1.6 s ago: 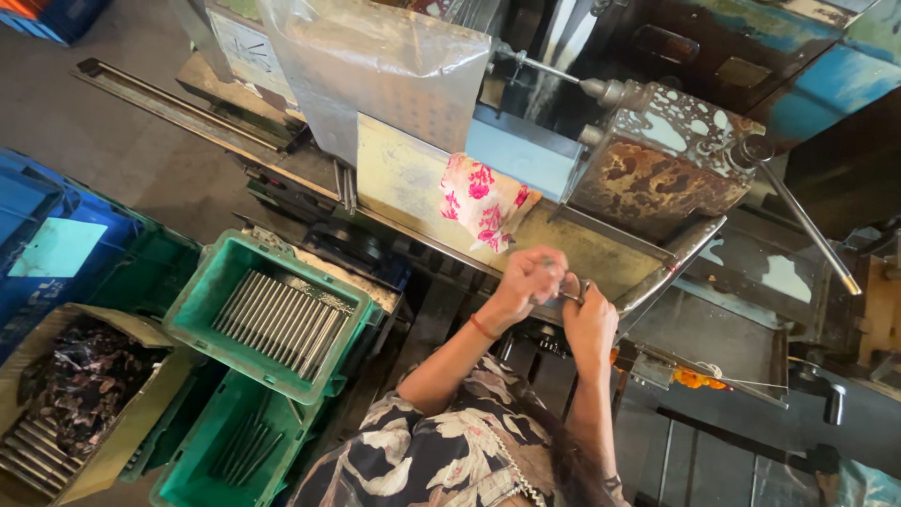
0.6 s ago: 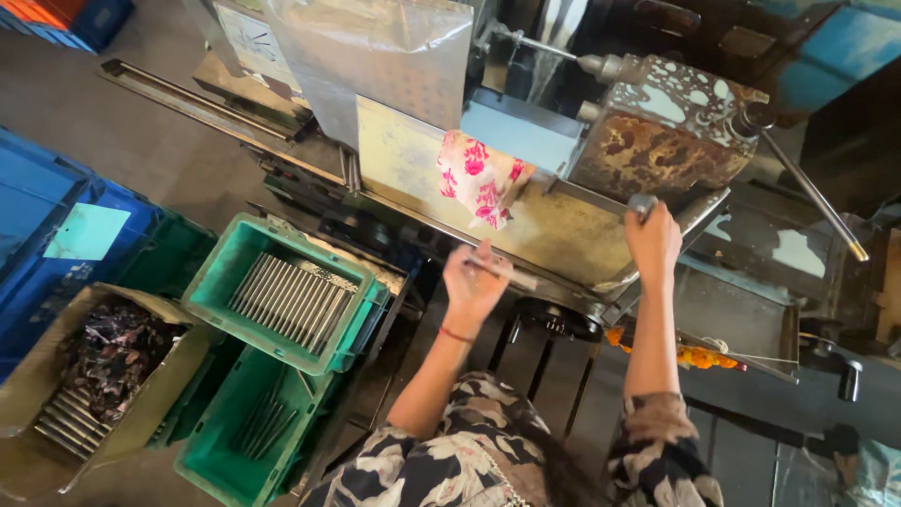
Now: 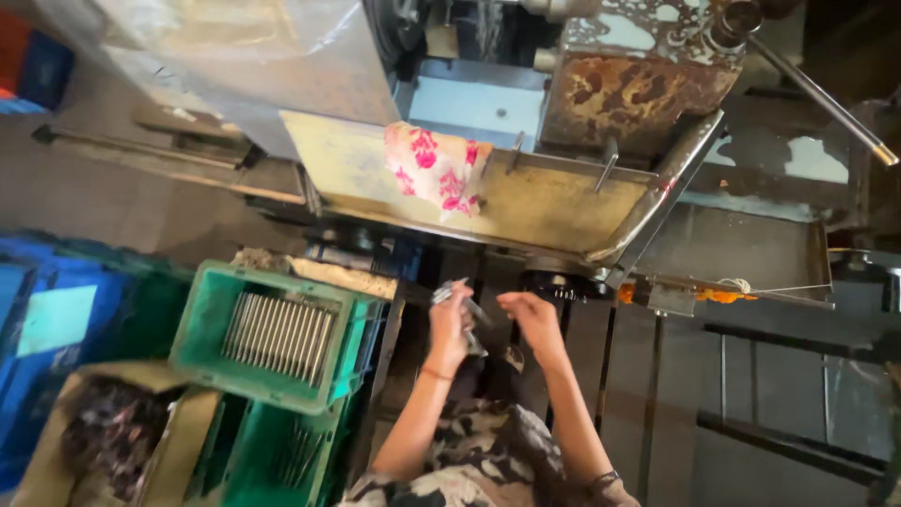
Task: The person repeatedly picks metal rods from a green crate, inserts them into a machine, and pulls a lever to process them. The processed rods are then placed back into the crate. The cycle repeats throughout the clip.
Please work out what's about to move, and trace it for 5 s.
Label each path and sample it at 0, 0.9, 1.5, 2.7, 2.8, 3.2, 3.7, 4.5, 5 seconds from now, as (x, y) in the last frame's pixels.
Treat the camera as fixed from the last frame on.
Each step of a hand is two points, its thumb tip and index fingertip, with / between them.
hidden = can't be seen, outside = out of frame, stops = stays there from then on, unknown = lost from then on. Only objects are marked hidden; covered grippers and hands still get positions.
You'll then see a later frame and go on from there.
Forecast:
steel rod: (467, 332) (425, 307) (427, 307) (430, 290) (432, 290) (424, 288) (450, 255) (340, 311) (287, 334)
metal ring clamp (lathe dog): (443, 293) (400, 280) (403, 277) (408, 263) (409, 261) (406, 252) (445, 250) (340, 305) (284, 329)
small metal wrench key: (476, 310) (431, 291) (435, 289) (435, 271) (437, 271) (432, 268) (410, 279) (372, 298) (312, 321)
left hand: (461, 283)/(468, 292) (408, 268)/(416, 277) (414, 269)/(420, 279) (418, 251)/(426, 261) (420, 251)/(428, 262) (420, 245)/(431, 258) (465, 243)/(471, 253) (349, 297)/(354, 298) (299, 310)/(305, 335)
right hand: (517, 295)/(511, 291) (623, 279)/(610, 281) (616, 271)/(605, 277) (584, 271)/(565, 265) (587, 276)/(570, 271) (669, 293)/(661, 290) (654, 287)/(655, 283) (384, 297)/(387, 312) (317, 305)/(325, 321)

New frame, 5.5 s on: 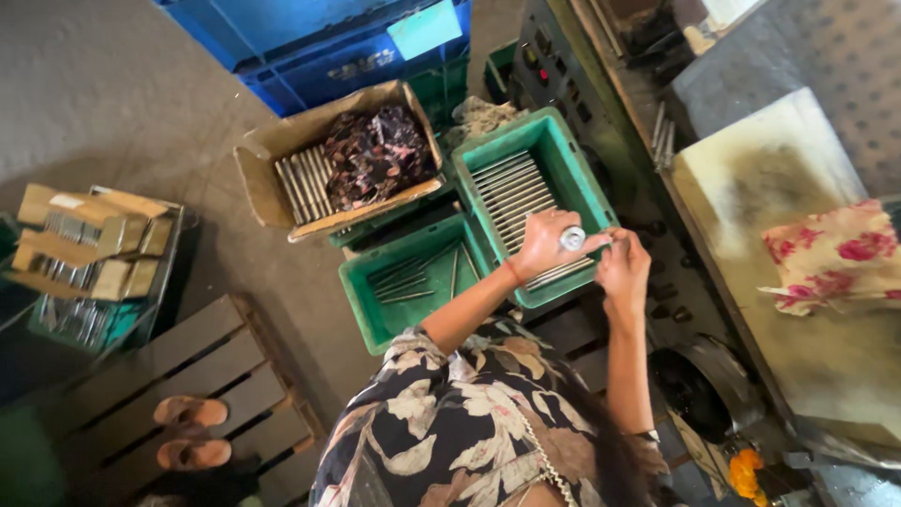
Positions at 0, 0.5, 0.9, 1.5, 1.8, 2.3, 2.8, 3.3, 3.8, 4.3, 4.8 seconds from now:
steel rod: (569, 241) (577, 222) (565, 251) hidden hidden hidden hidden hidden hidden hidden hidden
metal ring clamp (lathe dog): (572, 238) (585, 214) (714, 262) (628, 349) (626, 343) (578, 260) (638, 300) (692, 330) (715, 355) (714, 388) (740, 396)
small metal wrench key: (608, 244) (623, 235) (744, 306) (661, 390) (647, 370) (604, 287) (658, 332) (699, 365) (720, 399) (715, 433) (736, 434)
steel rod: (455, 272) (455, 272) (455, 272) (455, 271) (470, 262) (558, 272) (621, 308) (678, 337) (660, 374) (697, 396) (685, 415)
left hand: (601, 232)/(569, 234) (598, 223)/(589, 224) (569, 255)/(571, 249) (467, 280)/(462, 285) (476, 271)/(473, 270) (569, 283)/(576, 250) (641, 317)/(648, 294) (710, 356)/(700, 339) (733, 390)/(723, 377) (737, 427)/(727, 407) (765, 429)/(751, 418)
right hand: (619, 232)/(603, 235) (619, 227)/(618, 222) (746, 295)/(746, 293) (676, 415)/(676, 411) (647, 369)/(648, 364) (610, 294)/(608, 283) (667, 347)/(663, 334) (704, 367)/(685, 368) (717, 392)/(731, 386) (712, 431)/(719, 413) (726, 439)/(712, 430)

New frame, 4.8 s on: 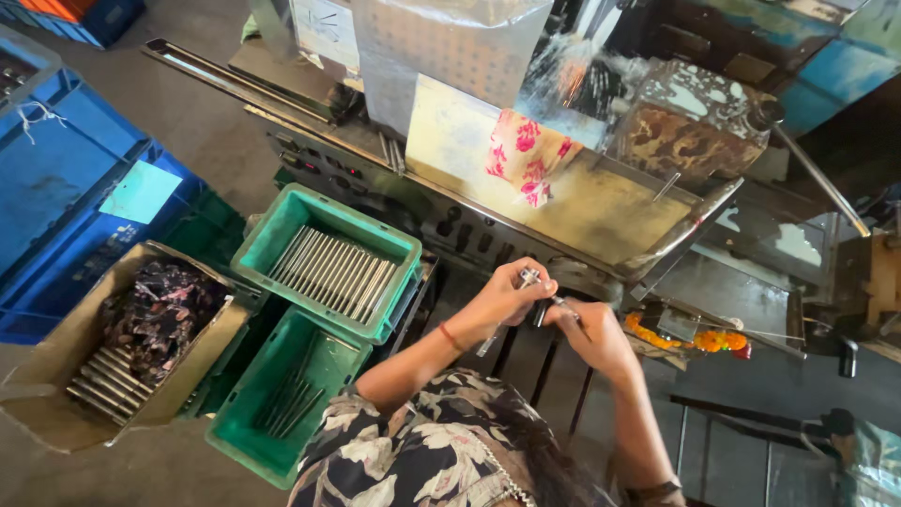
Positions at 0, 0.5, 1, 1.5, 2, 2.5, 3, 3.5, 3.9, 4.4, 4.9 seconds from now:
metal ring clamp (lathe dog): (528, 277) (584, 289) (591, 272) (420, 233) (559, 143) hidden hidden hidden (573, 37) (559, 46) (557, 41)
small metal wrench key: (558, 306) (618, 318) (618, 304) (615, 291) (709, 214) hidden hidden hidden hidden hidden hidden
steel rod: (503, 318) (564, 338) (570, 312) (431, 265) (556, 157) (588, 75) (585, 79) (589, 67) (601, 52) (595, 49) (587, 31)
long metal machine lever: (821, 179) (821, 179) (821, 179) (821, 179) (821, 179) (808, 183) (810, 183) (804, 188) (812, 180) (812, 184) (805, 191)
left hand: (554, 285)/(546, 287) (611, 295)/(599, 295) (608, 278)/(604, 280) (432, 225)/(426, 231) (577, 148)/(574, 151) (586, 31)/(576, 35) (583, 37)/(573, 44) (584, 38)/(572, 32) (607, 30)/(590, 24) (599, 38)/(571, 33) (572, 18)/(558, 23)
right hand: (552, 314)/(547, 316) (617, 335)/(609, 346) (607, 309)/(605, 323) (603, 277)/(599, 292) (695, 199)/(700, 215) (858, 202)/(851, 227) (871, 218)/(854, 241) (867, 225)/(855, 246) (884, 219)/(868, 231) (889, 221)/(864, 241) (865, 231)/(854, 250)

